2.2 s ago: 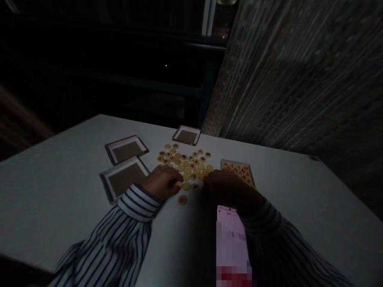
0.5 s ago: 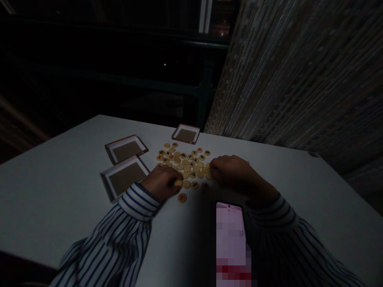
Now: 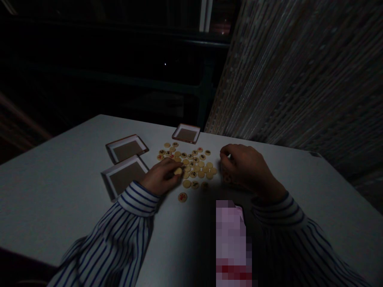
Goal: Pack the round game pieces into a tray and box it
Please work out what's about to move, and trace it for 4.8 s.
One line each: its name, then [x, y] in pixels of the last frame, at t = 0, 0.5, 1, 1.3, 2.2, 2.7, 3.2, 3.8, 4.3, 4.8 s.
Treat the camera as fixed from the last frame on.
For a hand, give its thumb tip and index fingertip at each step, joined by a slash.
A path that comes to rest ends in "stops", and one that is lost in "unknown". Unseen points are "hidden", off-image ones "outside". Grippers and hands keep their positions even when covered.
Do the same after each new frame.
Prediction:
round wooden game piece: [178, 171] [180, 169] [181, 168] [183, 168] [183, 169] [185, 169] [192, 168] [220, 152] [231, 151] [231, 156]
left hand: [179, 175]/[184, 165] [182, 173]/[184, 166] [184, 171]/[183, 163] [184, 170]/[185, 162] [188, 175]/[186, 165] [191, 171]/[185, 167] [193, 166]/[191, 164] [224, 149]/[220, 148] [233, 147]/[230, 146] [230, 153]/[230, 154]
right hand: [224, 155]/[223, 155] [220, 159]/[218, 157] [219, 160]/[218, 158] [219, 159]/[218, 158] [219, 159]/[217, 156] [224, 158]/[223, 155] [232, 161]/[229, 157] [242, 158]/[234, 153] [237, 156]/[231, 147] [230, 161]/[227, 153]

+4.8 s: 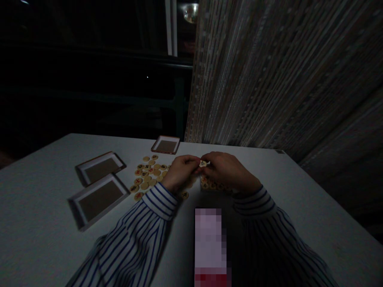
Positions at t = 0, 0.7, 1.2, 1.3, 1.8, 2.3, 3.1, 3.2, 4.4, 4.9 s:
round wooden game piece: [203, 163] [207, 172] [206, 175] [206, 175] [206, 176] [206, 176] [206, 176] [206, 176] hidden hidden
left hand: [202, 161]/[203, 162] [196, 166]/[199, 165] [195, 170]/[200, 169] [195, 170]/[200, 169] [195, 170]/[200, 169] [196, 170]/[199, 169] [196, 170]/[199, 170] [196, 170]/[200, 170] [196, 169]/[198, 169] [191, 162]/[194, 161]
right hand: [203, 168]/[201, 161] [211, 174]/[209, 172] [209, 178]/[209, 176] [209, 178]/[209, 175] [209, 178]/[210, 177] [210, 177]/[208, 177] [210, 178]/[209, 179] [210, 178]/[208, 179] [212, 175]/[210, 175] [213, 163]/[210, 160]

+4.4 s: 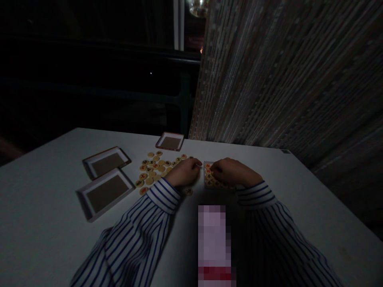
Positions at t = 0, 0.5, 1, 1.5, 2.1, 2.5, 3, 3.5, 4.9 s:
left hand: [200, 167]/[203, 166] [196, 159]/[199, 158] [191, 155]/[193, 152] [167, 159]/[169, 156] [179, 191]/[181, 184] [179, 196]/[182, 189] [179, 195]/[182, 190] [180, 196]/[183, 190] [186, 196]/[189, 188]
right hand: [216, 173]/[214, 173] [218, 161]/[215, 157] [218, 186]/[213, 182] [221, 190]/[216, 186] [211, 200]/[206, 195] [205, 206]/[201, 197] stops

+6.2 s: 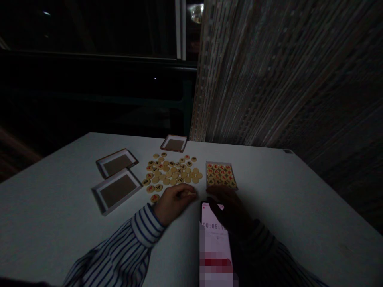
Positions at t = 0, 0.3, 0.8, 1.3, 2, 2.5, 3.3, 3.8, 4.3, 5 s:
round wooden game piece: [193, 194] [198, 195] [225, 181] [219, 180] [225, 172] [220, 169] [218, 173] stops
left hand: [196, 196]/[196, 195] [202, 196]/[202, 195] [227, 182]/[225, 181] [218, 180]/[218, 176] [209, 177]/[211, 176] [207, 181]/[210, 178] stops
right hand: [210, 200]/[207, 192] [215, 196]/[210, 189] [230, 183]/[226, 182] [224, 186]/[221, 181] [226, 177]/[224, 168] [221, 173]/[219, 167] [219, 175]/[219, 174] [221, 175]/[219, 175] stops

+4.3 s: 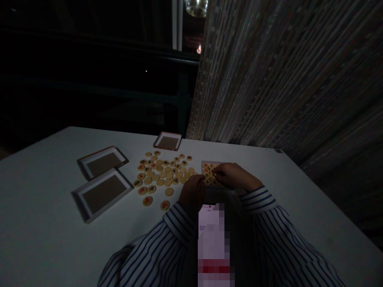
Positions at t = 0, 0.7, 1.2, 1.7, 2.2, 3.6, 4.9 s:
left hand: [201, 181]/[206, 178] [202, 182]/[206, 179] [202, 183]/[206, 180] [202, 183]/[206, 180] [202, 182]/[206, 179] [163, 177]/[165, 176] [168, 178]/[171, 177]
right hand: [217, 176]/[214, 176] [219, 176]/[216, 177] [220, 179]/[213, 181] [220, 181]/[215, 183] [219, 172]/[220, 176] [190, 177]/[189, 177] [183, 182]/[184, 180]

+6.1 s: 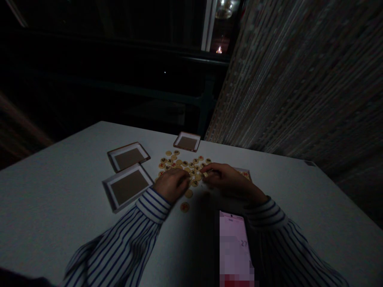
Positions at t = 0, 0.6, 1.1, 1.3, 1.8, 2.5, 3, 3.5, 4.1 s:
round wooden game piece: [205, 175] [204, 176] [199, 179] [199, 179] [198, 179] [198, 178] [202, 175] [230, 167] [236, 168]
left hand: [188, 179]/[190, 178] [190, 179]/[192, 177] [199, 178]/[193, 176] [199, 179]/[193, 176] [200, 178]/[194, 174] [199, 178]/[197, 173] [203, 176]/[200, 170] [232, 167]/[227, 161] [245, 171]/[238, 165]
right hand: [206, 180]/[200, 175] [206, 181]/[203, 175] [203, 182]/[199, 177] [203, 183]/[198, 176] [212, 176]/[207, 169] [242, 178]/[234, 171] [254, 179]/[245, 169] [255, 180]/[246, 168] [255, 177]/[247, 167]

